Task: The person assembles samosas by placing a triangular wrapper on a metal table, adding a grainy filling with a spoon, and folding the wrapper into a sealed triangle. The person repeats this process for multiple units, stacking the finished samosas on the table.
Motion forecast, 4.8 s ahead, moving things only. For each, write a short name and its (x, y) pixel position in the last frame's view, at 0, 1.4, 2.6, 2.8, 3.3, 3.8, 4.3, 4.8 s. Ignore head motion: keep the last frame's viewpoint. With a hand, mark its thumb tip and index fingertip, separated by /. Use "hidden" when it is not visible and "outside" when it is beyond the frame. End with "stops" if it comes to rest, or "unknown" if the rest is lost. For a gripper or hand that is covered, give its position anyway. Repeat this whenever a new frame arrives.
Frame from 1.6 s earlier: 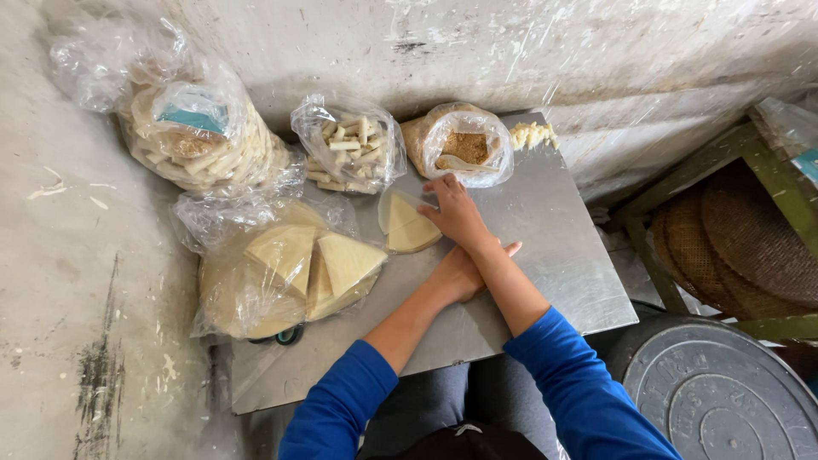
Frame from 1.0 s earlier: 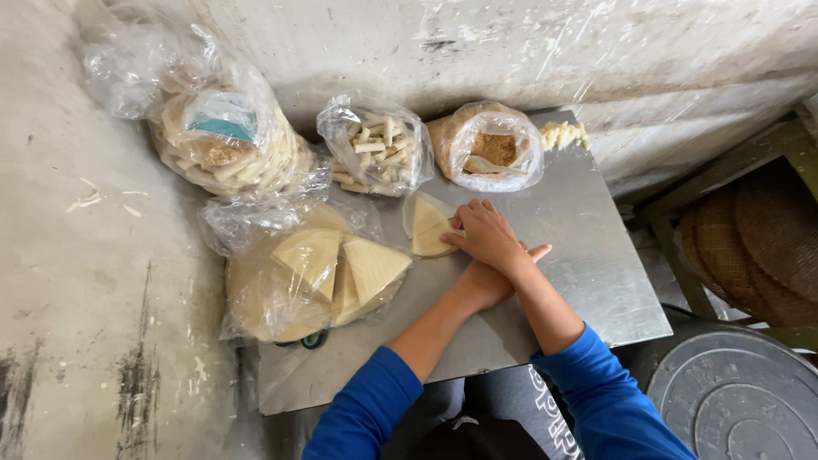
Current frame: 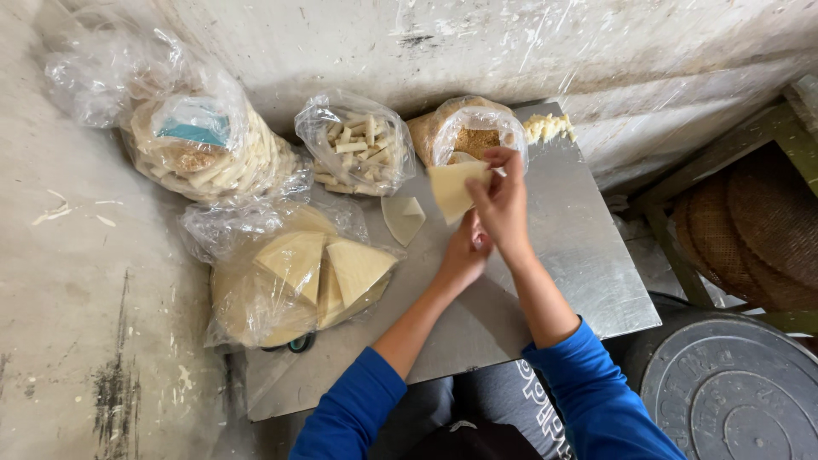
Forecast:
stack of triangular wrappers: (456, 188) (471, 228) (450, 215) (460, 218) (471, 218) (472, 220) (482, 218) (470, 231)
thin triangular wrapper: hidden (514, 199) (517, 210) (527, 226) stops
thin triangular wrapper: hidden hidden hidden hidden hidden hidden (487, 220) (527, 184)
left hand: (483, 241)/(483, 207) (459, 205)/(469, 212) (431, 203)/(440, 206) (431, 199)/(443, 220) (438, 208)/(460, 194) (452, 207)/(458, 191) (482, 237)/(467, 187) (458, 237)/(448, 194)
right hand: (472, 181)/(487, 156) (508, 200)/(501, 200) (505, 249)/(495, 240) (500, 236)/(501, 216) (485, 240)/(480, 231) (483, 236)/(481, 228) (500, 214)/(501, 210) (558, 176)/(561, 155)

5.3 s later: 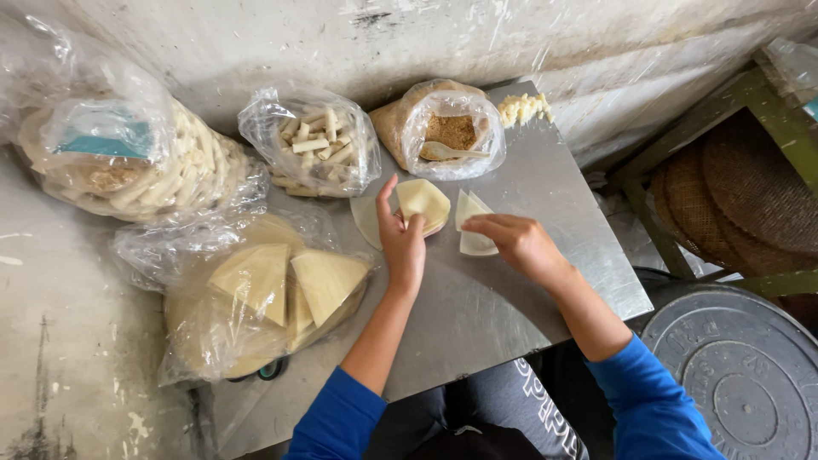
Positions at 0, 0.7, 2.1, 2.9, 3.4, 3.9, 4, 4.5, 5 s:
stack of triangular wrappers: (423, 206) (430, 208) (464, 216) (472, 212) (470, 214) (469, 214) (467, 220) (445, 209) (436, 210)
thin triangular wrapper: (476, 229) (494, 233) (506, 250) stops
thin triangular wrapper: hidden hidden hidden (474, 216) (470, 218) (478, 217) (500, 191) (508, 199) (497, 253)
left hand: (421, 216)/(397, 176) (422, 216)/(396, 177) (439, 203)/(421, 170) (469, 238)/(442, 174) (471, 237)/(443, 172) (456, 235)/(439, 173) (449, 233)/(434, 174) (431, 216)/(425, 168) (427, 214)/(422, 171)
right hand: (500, 239)/(468, 224) (503, 266)/(475, 253) (467, 239)/(465, 227) (479, 234)/(479, 229) (476, 234)/(477, 230) (492, 205)/(488, 198) (521, 183)/(518, 180) (516, 192)/(509, 180) (502, 280)/(482, 258)

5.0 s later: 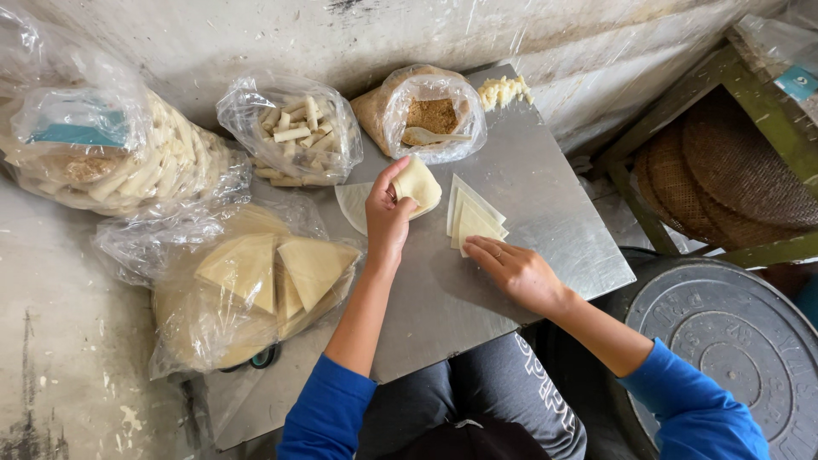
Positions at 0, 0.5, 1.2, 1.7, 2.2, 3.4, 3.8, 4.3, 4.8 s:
stack of triangular wrappers: (417, 188) (440, 189) (420, 208) (409, 240) stops
thin triangular wrapper: hidden (451, 178) (497, 221) (495, 260) (505, 253) stops
thin translucent triangular wrapper: (353, 204) (353, 204) (353, 204) (353, 204) (380, 193) (464, 210) (493, 208) (498, 212) (483, 251)
small translucent wrapper piece: hidden hidden hidden hidden hidden hidden (451, 209) (375, 190) (382, 197)
left hand: (413, 202)/(407, 159) (429, 207)/(416, 151) (404, 200)/(386, 169) (393, 212)/(365, 186) (364, 197)/(357, 172) (465, 207)/(462, 206) (463, 208)/(461, 205) (405, 183)/(393, 166) (487, 250)/(476, 243)
right hand: (489, 263)/(469, 242) (471, 191)/(469, 170) (481, 219)/(473, 211) (487, 243)/(493, 235) (496, 241)/(507, 231) (477, 206)/(475, 200) (491, 203)/(487, 198) (493, 202)/(483, 193) (489, 248)/(488, 222)

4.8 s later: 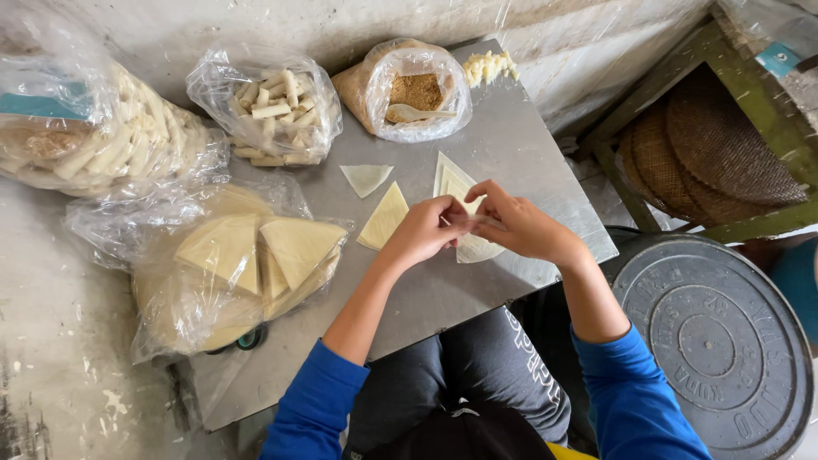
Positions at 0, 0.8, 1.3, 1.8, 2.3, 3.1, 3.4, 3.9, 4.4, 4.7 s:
thin translucent triangular wrapper: (469, 230) (484, 238) stops
left hand: (473, 229)/(462, 223) (461, 250)/(449, 228) stops
right hand: (474, 227)/(474, 201) (504, 218)/(506, 189) (518, 101)/(489, 67) (518, 98)/(494, 84) (505, 185)/(478, 182) (489, 202)/(473, 189) (460, 203)/(474, 185) (448, 174)/(463, 152) (453, 199)/(466, 171) (438, 164)/(452, 139)

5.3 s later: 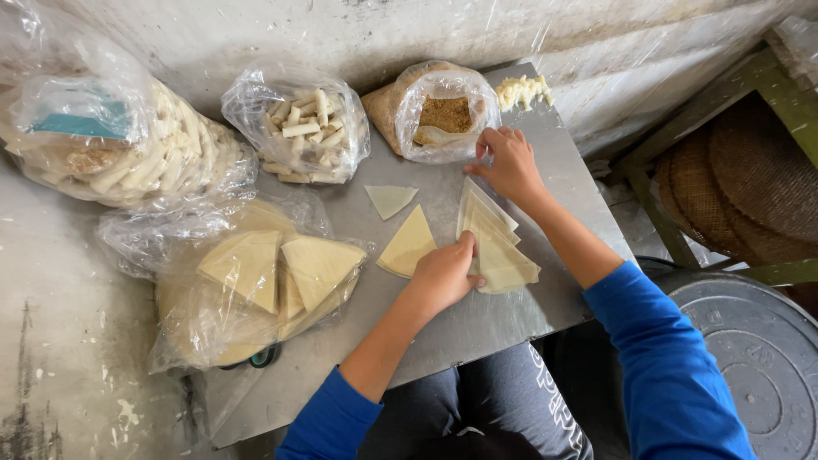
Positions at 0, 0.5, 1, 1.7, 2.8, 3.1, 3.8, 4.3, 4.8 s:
right hand: (466, 174)/(485, 157) (479, 231)/(492, 203) (500, 130)/(516, 124) (532, 112)/(551, 91) (482, 240)/(493, 203) (482, 221)/(501, 190) (461, 186)/(480, 157) (493, 240)/(509, 216) (476, 191)/(491, 170)

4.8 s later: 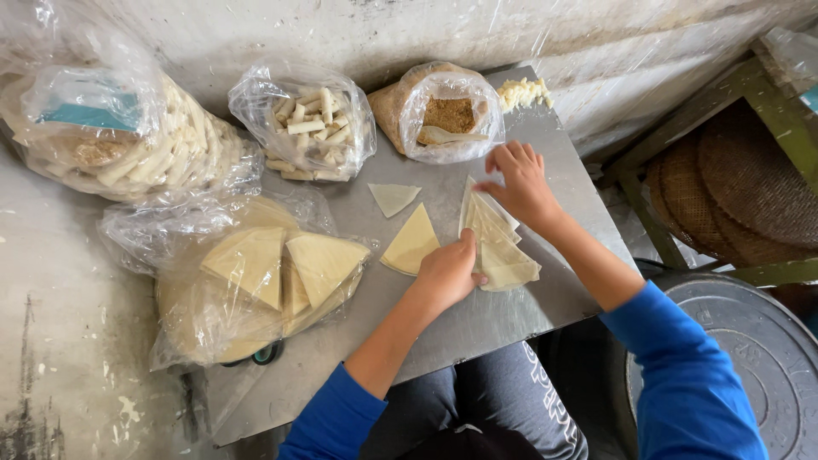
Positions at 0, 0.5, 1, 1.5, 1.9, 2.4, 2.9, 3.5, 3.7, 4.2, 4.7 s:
right hand: (475, 189)/(490, 168) (477, 235)/(483, 203) (469, 196)/(486, 169) (465, 188)/(484, 163) (491, 232)/(500, 203) (475, 178)/(487, 158) (493, 186)/(497, 160) (485, 250)/(502, 193) (494, 253)/(498, 192) (496, 141)/(508, 117) (478, 140)/(487, 132)

